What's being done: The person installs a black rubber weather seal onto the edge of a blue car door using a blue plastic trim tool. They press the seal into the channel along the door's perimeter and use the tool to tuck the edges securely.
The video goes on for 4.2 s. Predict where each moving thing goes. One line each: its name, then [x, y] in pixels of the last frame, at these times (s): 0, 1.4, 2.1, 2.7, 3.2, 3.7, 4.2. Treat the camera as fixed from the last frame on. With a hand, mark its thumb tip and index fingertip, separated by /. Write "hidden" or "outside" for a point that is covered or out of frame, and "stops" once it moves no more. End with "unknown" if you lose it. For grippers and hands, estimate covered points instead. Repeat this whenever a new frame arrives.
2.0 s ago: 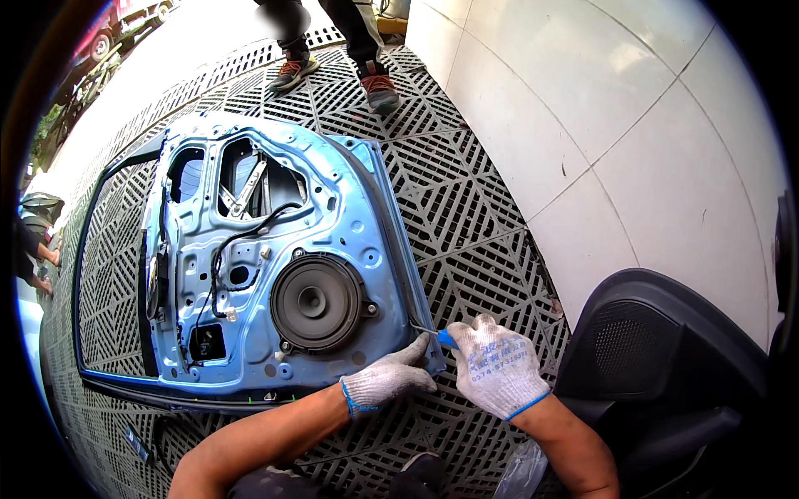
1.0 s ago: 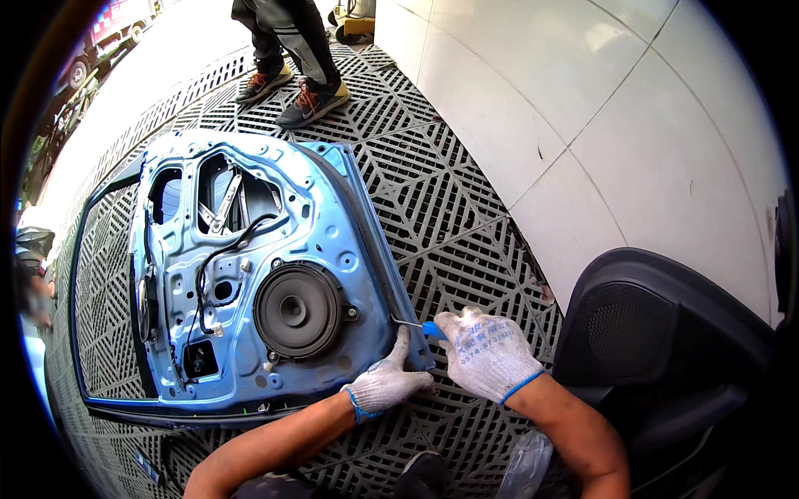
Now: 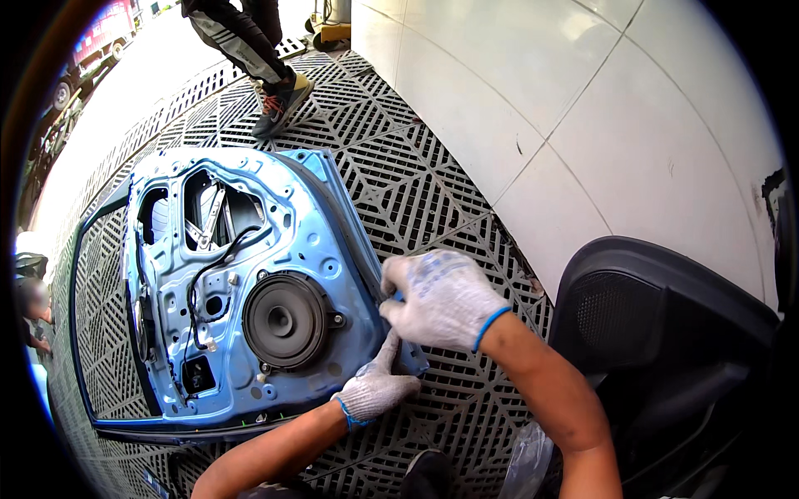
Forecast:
blue-handled trim tool: [398, 297] [391, 247] [390, 233] [389, 215] hidden hidden hidden
black rubber weather seal: [356, 247] [355, 240] [361, 236] [366, 235] [325, 185] stops
left hand: [416, 383]/[390, 333] [401, 369]/[404, 310] [402, 373]/[412, 331] [384, 353]/[384, 295] [109, 400]/[111, 377] unknown
right hand: [393, 305]/[402, 288] [398, 249]/[403, 238] [362, 278]/[361, 265] [416, 214]/[415, 207] unknown

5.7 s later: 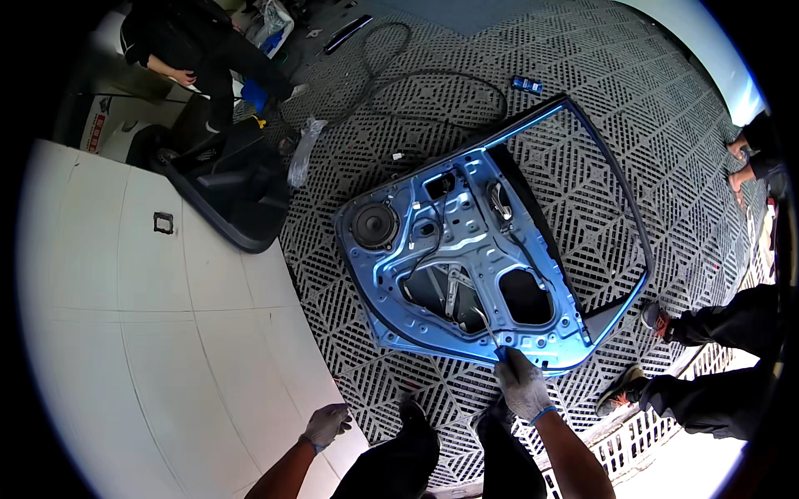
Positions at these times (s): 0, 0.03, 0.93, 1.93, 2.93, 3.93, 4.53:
blue-handled trim tool: [499, 349] [495, 351] [542, 202] [574, 199] [600, 257] [398, 334] [353, 298]
black rubber weather seal: [353, 281] [353, 281] [349, 276] [334, 281] [341, 282] [360, 282] [369, 277]
left hand: [346, 409]/[348, 408] [346, 394]/[349, 396] [348, 273]/[350, 274] [332, 281]/[335, 284] [339, 276]/[343, 280] [361, 282]/[365, 280] [368, 284]/[364, 283]
right hand: [500, 366]/[502, 356] [494, 365]/[496, 353] [543, 223]/[548, 208] [571, 206]/[582, 212] [581, 276]/[603, 267] [410, 346]/[404, 333] [355, 300]/[356, 289]

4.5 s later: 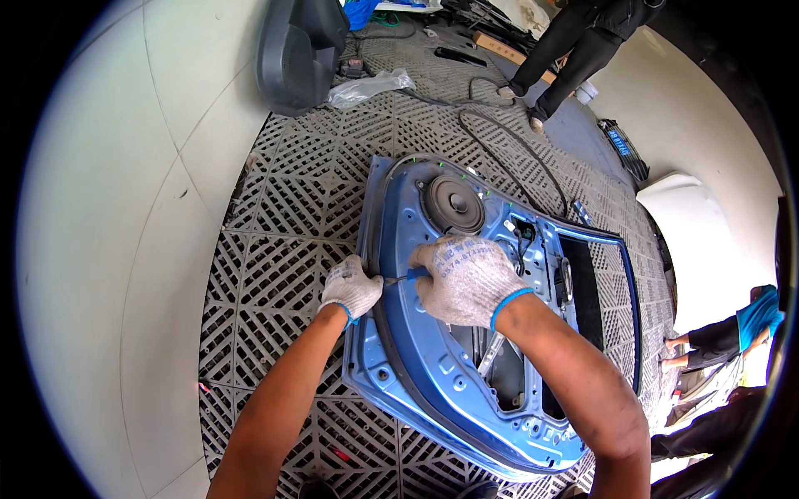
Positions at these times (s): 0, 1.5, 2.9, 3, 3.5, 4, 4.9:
blue-handled trim tool: [412, 274] [399, 282] hidden hidden hidden hidden [442, 397]
black rubber weather seal: [372, 268] [362, 269] [353, 268] [344, 268] [358, 271] [352, 260] [363, 259]
left hand: [374, 275]/[360, 271] [364, 278]/[365, 282] [376, 351]/[364, 321] [365, 352]/[353, 321] [380, 344]/[365, 320] [369, 334]/[362, 326] [409, 388]/[391, 369]
right hand: [427, 281]/[424, 263] [421, 282]/[408, 279] [391, 364]/[384, 353] [382, 360]/[372, 345] [415, 357]/[409, 348] [363, 366]/[356, 354] [478, 434]/[464, 418]

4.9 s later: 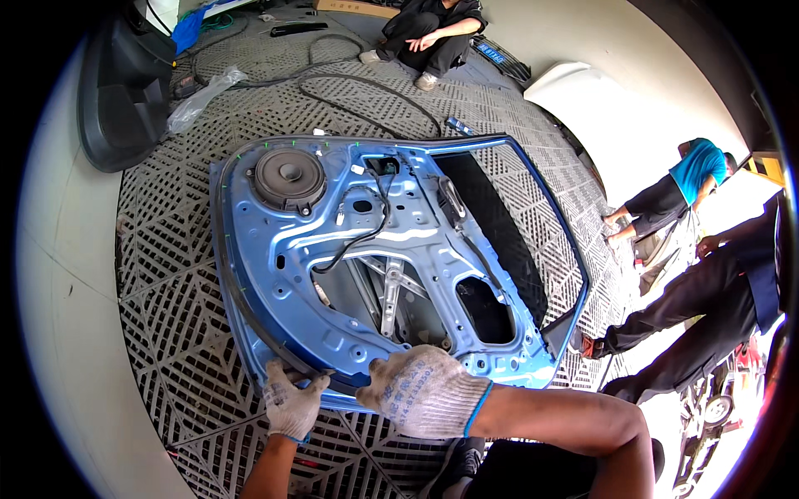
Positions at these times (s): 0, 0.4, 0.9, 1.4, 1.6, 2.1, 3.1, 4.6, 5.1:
blue-handled trim tool: [340, 378] [339, 399] [338, 395] [356, 396] [380, 403] [420, 408] [397, 413] [450, 412] hidden
black rubber weather seal: [226, 268] [229, 271] [229, 274] [229, 277] [238, 274] [238, 276] [241, 271] [227, 277] [298, 355]
left hand: [325, 375]/[301, 363] [321, 383]/[297, 371] [321, 387]/[297, 378] [321, 390]/[296, 377] [334, 393]/[320, 383] [370, 396]/[364, 398] [372, 412]/[371, 410] [416, 441]/[418, 441] [414, 417]/[402, 396]
right hand: [396, 405]/[376, 392] [376, 416]/[374, 404] [359, 438]/[358, 432] [384, 412]/[378, 404] [403, 429]/[399, 418] [442, 435]/[424, 421] [420, 442]/[403, 437] [469, 433]/[460, 408] [528, 414]/[519, 400]

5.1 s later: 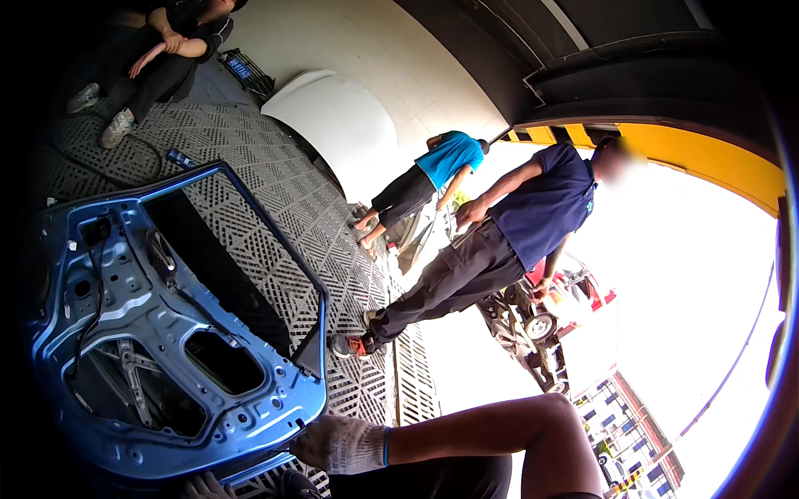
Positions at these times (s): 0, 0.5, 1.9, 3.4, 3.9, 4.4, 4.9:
blue-handled trim tool: hidden hidden [258, 486] [318, 450] [298, 456] [284, 475] [283, 479]
black rubber weather seal: [106, 474] [183, 479] hidden hidden hidden hidden hidden
left hand: [226, 494]/[202, 479] [235, 488]/[210, 476] [226, 490]/[226, 493] [257, 479]/[258, 494] [262, 482]/[254, 490] stops
right hand: [317, 451]/[298, 442] [313, 487]/[296, 459] outside/[277, 497] [330, 455]/[330, 448] [314, 467]/[310, 462] [301, 495]/[290, 488] [297, 496]/[286, 491]

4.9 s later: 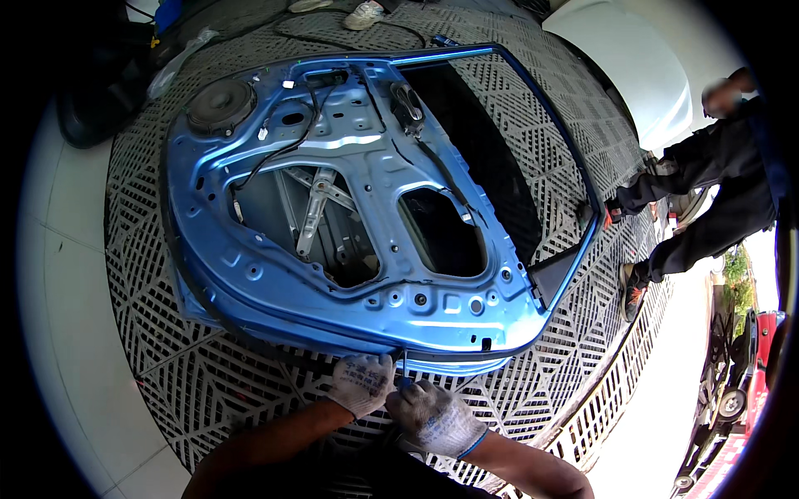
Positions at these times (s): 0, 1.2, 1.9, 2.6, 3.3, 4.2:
blue-handled trim tool: [406, 383] [484, 376] [484, 358] [566, 370] [531, 373] [521, 371]
black rubber weather seal: [166, 218] [165, 222] [162, 218] [186, 194] [170, 195] [174, 194]
left hand: [392, 375]/[380, 372] [438, 369]/[420, 378] [439, 389]/[419, 391] [484, 360]/[471, 372] [494, 367]/[478, 375] [492, 365]/[474, 369]
right hand: [403, 409]/[397, 396] [481, 396]/[487, 390] [475, 379]/[474, 368] [564, 394]/[572, 380] [529, 391]/[530, 378] [526, 379]/[510, 365]

